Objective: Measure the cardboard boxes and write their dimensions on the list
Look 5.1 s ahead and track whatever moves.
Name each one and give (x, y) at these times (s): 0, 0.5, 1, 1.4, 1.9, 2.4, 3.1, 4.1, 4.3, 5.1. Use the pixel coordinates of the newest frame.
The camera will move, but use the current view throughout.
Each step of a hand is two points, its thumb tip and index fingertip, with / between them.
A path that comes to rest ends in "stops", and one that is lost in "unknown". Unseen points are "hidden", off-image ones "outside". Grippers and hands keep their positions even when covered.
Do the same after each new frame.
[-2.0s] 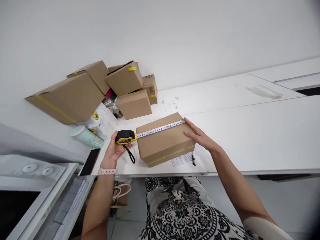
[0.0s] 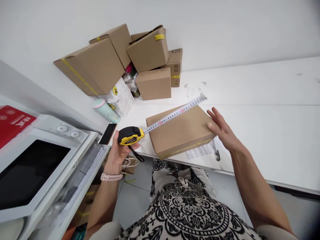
brown cardboard box with yellow tape: (181, 131) (168, 124) (166, 125) (166, 125) (166, 125) (166, 125) (166, 125) (169, 130) stops
yellow and black tape measure: (130, 136) (140, 157) (145, 164) (150, 176) (160, 185) (156, 180) (123, 138) (160, 179) (170, 192) (180, 229)
left hand: (117, 129)/(129, 130) (130, 157)/(140, 146) (135, 162)/(146, 155) (140, 176)/(153, 166) (155, 191)/(160, 163) (144, 185)/(153, 162) (110, 141)/(122, 127) (144, 180)/(158, 157) (162, 206)/(169, 164) outside/(188, 189)
right hand: (207, 126)/(212, 107) (187, 137)/(187, 135) (189, 105)/(183, 99) (179, 106)/(174, 104) (179, 107)/(173, 104) (182, 99)/(176, 99) (195, 144)/(196, 126) (190, 92)/(185, 88) (184, 96)/(180, 94) (177, 106)/(183, 109)

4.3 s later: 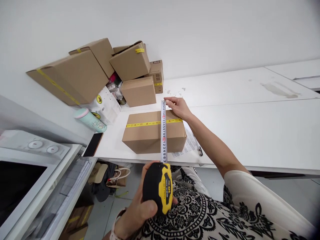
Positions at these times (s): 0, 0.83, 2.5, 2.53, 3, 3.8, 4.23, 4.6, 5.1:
brown cardboard box with yellow tape: (154, 131) (154, 131) (140, 130) (139, 130) (137, 128) (147, 122) (148, 130) (146, 116) (146, 116)
yellow and black tape measure: (158, 187) (166, 216) (116, 140) (114, 139) (100, 130) (122, 148) (126, 138) (131, 133) (136, 126)
black and clear pen: (199, 149) (199, 149) (199, 149) (199, 149) (199, 149) (199, 149) (199, 149) (199, 149) (215, 134)
left hand: (150, 200)/(157, 163) outside/(173, 182) (112, 150)/(118, 130) unknown
right hand: (165, 100)/(162, 99) (160, 110)/(166, 112) (169, 129)/(167, 117) (169, 127)/(168, 115) (161, 141)/(163, 130) (172, 130)/(168, 119) (176, 138)/(170, 127) (196, 138)/(199, 137) (207, 139)/(202, 137)

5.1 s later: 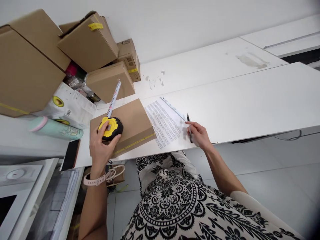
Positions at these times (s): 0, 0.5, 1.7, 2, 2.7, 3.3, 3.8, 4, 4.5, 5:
yellow and black tape measure: (110, 129) (107, 114) stops
black and clear pen: (190, 128) (190, 120) (195, 125) (192, 124) (192, 128) (193, 129) (195, 130) (195, 130) stops
left hand: (119, 134)/(109, 122) (117, 117)/(104, 109) (184, 151)/(183, 142) stops
right hand: (190, 125)/(186, 123) (185, 123)/(187, 119) (183, 132)/(185, 132) (182, 134)/(187, 137) (183, 136)/(189, 138) stops

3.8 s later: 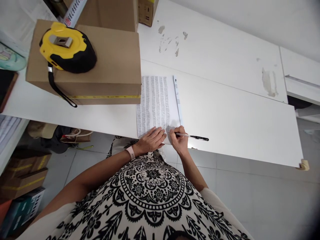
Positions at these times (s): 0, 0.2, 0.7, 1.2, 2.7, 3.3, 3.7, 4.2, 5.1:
black and clear pen: (191, 136) (191, 136) (191, 136) (191, 136) (192, 135) (193, 135) (192, 135) (192, 136) (185, 124)
left hand: (164, 144)/(166, 135) (164, 144)/(166, 135) (165, 144)/(166, 134) (165, 144)/(166, 134) (165, 144)/(166, 134) (165, 144)/(166, 135) (165, 145)/(166, 134) (165, 144)/(166, 134) (94, 67)/(33, 17)
right hand: (171, 129)/(175, 135) (171, 130)/(175, 135) (171, 130)/(175, 135) (171, 129)/(176, 135) (172, 129)/(176, 135) (173, 129)/(177, 135) (173, 129)/(177, 134) (174, 128)/(177, 134) (194, 121)/(196, 110)

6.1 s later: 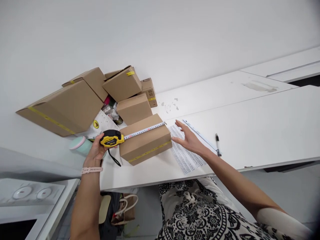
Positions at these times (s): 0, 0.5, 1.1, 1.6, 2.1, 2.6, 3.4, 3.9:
yellow and black tape measure: (111, 139) (111, 141) (107, 149) (107, 155) (95, 171) (92, 171) (91, 175) (167, 207)
left hand: (105, 134)/(110, 133) (104, 137)/(109, 136) (98, 144)/(104, 144) (98, 151)/(104, 150) (84, 166)/(92, 165) (80, 168)/(89, 167) (77, 175)/(86, 171) (169, 235)/(161, 177)
right hand: (172, 138)/(175, 120) (157, 134)/(162, 116) (157, 134)/(154, 126) (154, 135)/(152, 124) (156, 134)/(153, 124) (156, 135)/(155, 119) (156, 133)/(154, 120) (142, 120)/(136, 118)

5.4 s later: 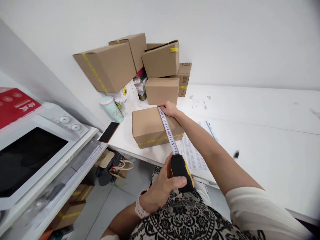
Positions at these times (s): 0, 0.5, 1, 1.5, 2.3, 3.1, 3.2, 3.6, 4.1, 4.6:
brown cardboard box with yellow tape: (157, 127) (157, 127) (157, 127) (158, 125) (170, 121) stops
yellow and black tape measure: (182, 173) (178, 174) (140, 167) (124, 147) (135, 141) (182, 171) (184, 171) (185, 177) (188, 178) (188, 179)
left hand: (189, 180)/(184, 153) (182, 182)/(180, 155) (141, 184)/(135, 150) (118, 151)/(122, 134) (131, 144)/(135, 126) (184, 176)/(187, 155) (186, 174)/(189, 156) (187, 180)/(188, 161) (193, 186)/(191, 160) (194, 187)/(190, 160)
right hand: (161, 107)/(156, 106) (161, 107)/(157, 106) (186, 96)/(180, 97) (186, 123)/(180, 117) (190, 110)/(192, 108) (177, 93)/(173, 93) (173, 95)/(170, 97) (171, 101)/(170, 102) stops

